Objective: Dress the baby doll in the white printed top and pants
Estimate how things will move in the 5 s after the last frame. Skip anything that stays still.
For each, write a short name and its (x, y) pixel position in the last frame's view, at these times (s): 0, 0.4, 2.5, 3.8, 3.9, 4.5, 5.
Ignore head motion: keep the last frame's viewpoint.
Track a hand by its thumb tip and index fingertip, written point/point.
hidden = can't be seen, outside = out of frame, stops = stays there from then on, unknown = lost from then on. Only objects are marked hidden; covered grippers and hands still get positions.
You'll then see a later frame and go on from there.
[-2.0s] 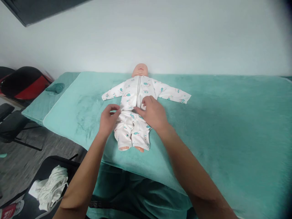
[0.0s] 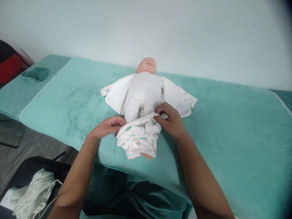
white printed baby pants: (139, 136) (142, 139) (140, 122) (142, 122) (141, 121) (142, 121) (140, 120)
left hand: (123, 128)/(125, 128) (128, 137)/(129, 133) unknown
right hand: (155, 115)/(158, 115) (153, 116)/(155, 101) (159, 92)/(161, 98) (160, 94)/(162, 92) (160, 92)/(161, 93) (161, 86)/(161, 90) (153, 84)/(155, 86)

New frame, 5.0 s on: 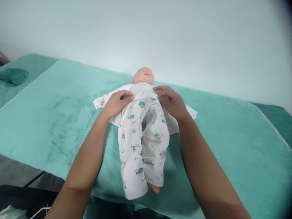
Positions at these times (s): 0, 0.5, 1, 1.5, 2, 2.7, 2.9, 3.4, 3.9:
white printed baby pants: (142, 141) (144, 135) (144, 136) (144, 135) (144, 133) (143, 133) (143, 133) (145, 132) (145, 134)
left hand: (134, 98)/(134, 98) (130, 91)/(130, 94) (131, 94)/(131, 94) (127, 87)/(126, 88) (129, 89)/(134, 85) (123, 105)/(126, 105) (127, 108)/(129, 107) (135, 109)/(135, 103) (135, 110)/(135, 109)
right hand: (156, 98)/(158, 100) (155, 88)/(157, 90) (154, 91)/(156, 93) (155, 91)/(158, 93) (156, 90)/(158, 88) (157, 109)/(156, 109) (157, 110)/(155, 108) (158, 108)/(159, 107) (157, 112)/(154, 105)

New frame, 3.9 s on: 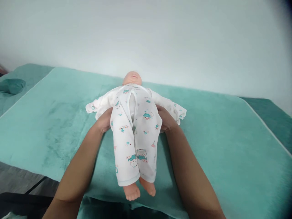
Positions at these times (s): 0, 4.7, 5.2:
white printed baby pants: (136, 134) (141, 137) (139, 137)
left hand: (125, 112)/(126, 110) (125, 111)/(121, 104) unknown

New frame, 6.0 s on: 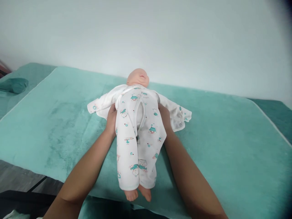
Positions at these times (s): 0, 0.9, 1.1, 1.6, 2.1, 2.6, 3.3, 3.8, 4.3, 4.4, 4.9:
white printed baby pants: (139, 137) (138, 132) (137, 131) (135, 137) (134, 133) (133, 137) (134, 136) (135, 142) (134, 135) stops
left hand: (124, 108)/(123, 103) (120, 102)/(122, 98) (115, 112)/(115, 106) (131, 186)/(127, 164) (122, 183)/(120, 168) (119, 183)/(118, 170) (112, 184)/(118, 174) (109, 175)/(114, 170) (114, 156)/(116, 155) (110, 141)/(114, 133) (116, 134)/(117, 134)
right hand: (151, 109)/(149, 111) (150, 107)/(151, 102) (157, 117)/(156, 108) (140, 186)/(136, 178) (129, 174)/(124, 170) (126, 190)/(124, 190) (148, 180)/(144, 177) (158, 207)/(153, 205) (160, 156)/(155, 150) (155, 139)/(151, 132) (149, 134)/(147, 129)

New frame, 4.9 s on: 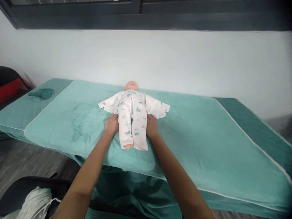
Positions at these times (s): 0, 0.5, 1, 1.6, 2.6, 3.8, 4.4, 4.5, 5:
white printed baby top: (148, 102) (148, 102) (148, 102) (148, 102) (134, 102) (130, 107) (136, 101) (137, 101) (127, 105)
white printed baby pants: (132, 119) (131, 119) (133, 119) (129, 125) stops
left hand: (120, 121)/(120, 123) (127, 126)/(129, 123) (124, 122)/(126, 119) (118, 119)/(120, 120) (112, 118)/(114, 115) (111, 117)/(113, 112) (114, 117)/(118, 115) (115, 117)/(118, 115) (116, 116)/(117, 112)
right hand: (142, 120)/(141, 118) (135, 119)/(135, 114) (136, 123)/(136, 115) (144, 129)/(142, 131) (131, 115)/(129, 112) (123, 97)/(123, 96) (117, 99)/(113, 101) (117, 99)/(114, 102) (129, 95)/(125, 96)

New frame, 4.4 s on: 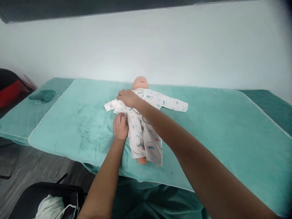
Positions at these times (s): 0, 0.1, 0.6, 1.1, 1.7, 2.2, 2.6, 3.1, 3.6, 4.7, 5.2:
white printed baby top: (146, 99) (147, 98) (139, 103) (149, 104) (149, 102) (147, 104) stops
left hand: (124, 120)/(127, 117) (124, 119)/(128, 117) (126, 119)/(128, 115) (149, 124)/(157, 121) (152, 114)/(155, 114) (141, 85)/(142, 89) (142, 86)/(143, 88) (142, 86)/(141, 85) (142, 85)/(144, 86) (142, 88)/(143, 85) (142, 87)/(145, 86)
right hand: (125, 98)/(120, 101) (126, 99)/(122, 102) (141, 93)/(135, 94) (156, 91)/(153, 91) (147, 91)/(152, 92) (149, 85)/(149, 87) (146, 86)/(147, 88) (145, 87)/(145, 88) (144, 88)/(143, 89) (145, 87)/(146, 85) (149, 84)/(151, 88)

